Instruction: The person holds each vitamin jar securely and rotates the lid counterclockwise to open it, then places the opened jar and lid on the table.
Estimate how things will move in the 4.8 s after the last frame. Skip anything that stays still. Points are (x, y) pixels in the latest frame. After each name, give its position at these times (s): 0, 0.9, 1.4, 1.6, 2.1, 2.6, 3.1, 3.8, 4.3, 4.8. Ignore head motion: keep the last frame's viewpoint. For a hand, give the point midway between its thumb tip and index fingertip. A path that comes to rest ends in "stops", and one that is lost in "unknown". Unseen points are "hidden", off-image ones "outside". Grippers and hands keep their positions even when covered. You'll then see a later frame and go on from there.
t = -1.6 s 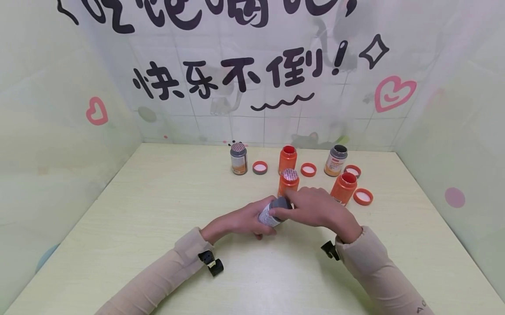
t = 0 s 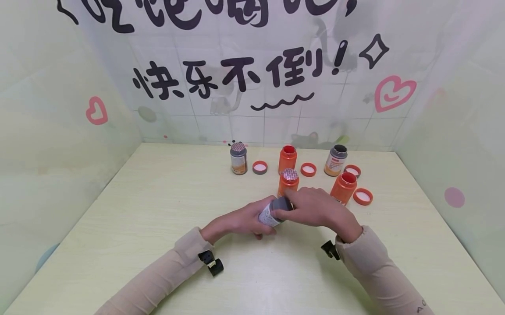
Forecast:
gray vitamin jar with white label: (269, 215) (269, 216) (269, 215) (269, 215) (269, 216) (269, 215) (269, 214) (267, 211) (247, 189) (235, 183)
gray jar lid with orange rim: (281, 206) (281, 205) (282, 206) (282, 206) (281, 206) (282, 205) (282, 206) (285, 203) (286, 193) (284, 187)
left hand: (272, 220) (272, 220) (272, 221) (272, 221) (272, 220) (272, 221) (272, 220) (269, 217) (250, 187) (236, 178)
right hand: (272, 212) (272, 212) (273, 213) (273, 213) (273, 212) (273, 212) (272, 212) (274, 208) (274, 195) (272, 191)

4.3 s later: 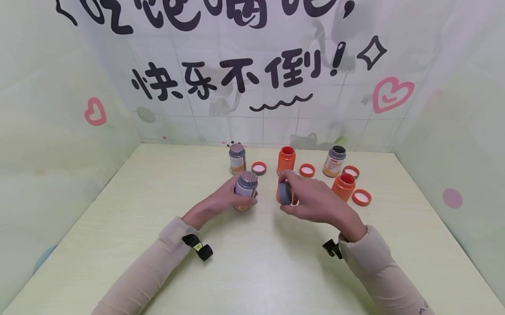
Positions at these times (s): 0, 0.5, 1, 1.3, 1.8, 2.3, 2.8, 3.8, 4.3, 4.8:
gray vitamin jar with white label: (245, 190) (234, 184) stops
gray jar lid with orange rim: (285, 193) (282, 188) (284, 185) (276, 182) (256, 179) (251, 189) (252, 193) stops
left hand: (249, 187) (235, 179) (231, 183) (231, 184) (231, 183) (231, 183) (231, 182) (231, 182) (231, 182) (226, 186)
right hand: (273, 196) (271, 191) (272, 186) (264, 184) (244, 180) (240, 188) (242, 191) (241, 187) (261, 191) (280, 190)

